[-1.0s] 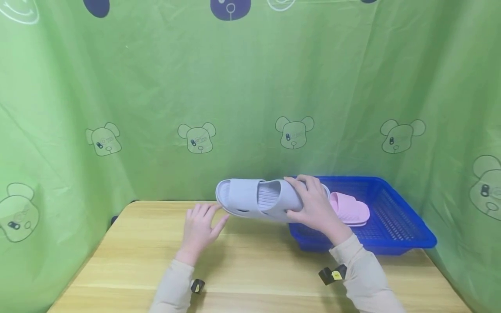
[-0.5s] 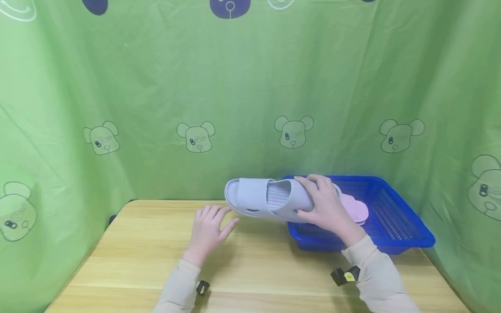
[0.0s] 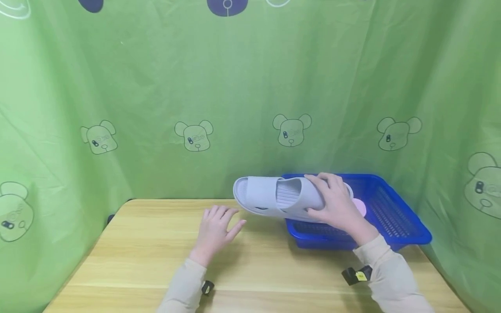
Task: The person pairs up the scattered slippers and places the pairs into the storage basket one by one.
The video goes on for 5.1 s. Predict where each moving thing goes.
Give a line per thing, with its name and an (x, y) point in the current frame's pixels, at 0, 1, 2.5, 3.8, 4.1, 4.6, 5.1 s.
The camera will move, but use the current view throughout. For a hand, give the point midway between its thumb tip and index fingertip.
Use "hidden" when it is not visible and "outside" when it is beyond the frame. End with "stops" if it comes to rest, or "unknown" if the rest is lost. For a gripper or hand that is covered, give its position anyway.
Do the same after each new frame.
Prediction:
nested pair of gray slippers: (292, 197) (321, 197) (352, 199) (354, 208) (354, 211) (354, 214) (354, 216)
left hand: (254, 215) (271, 213) (302, 217) unknown
right hand: (318, 193) (346, 192) (379, 192) (377, 199) (375, 202) (376, 207) (375, 211)

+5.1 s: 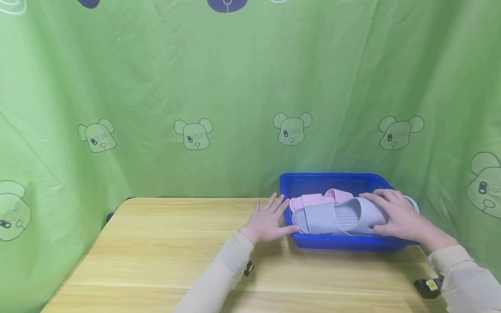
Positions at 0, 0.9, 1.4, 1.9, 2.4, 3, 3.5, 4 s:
right hand: (376, 211) (372, 212) (368, 210) (371, 212) (371, 210) (371, 206) (363, 202) (347, 200)

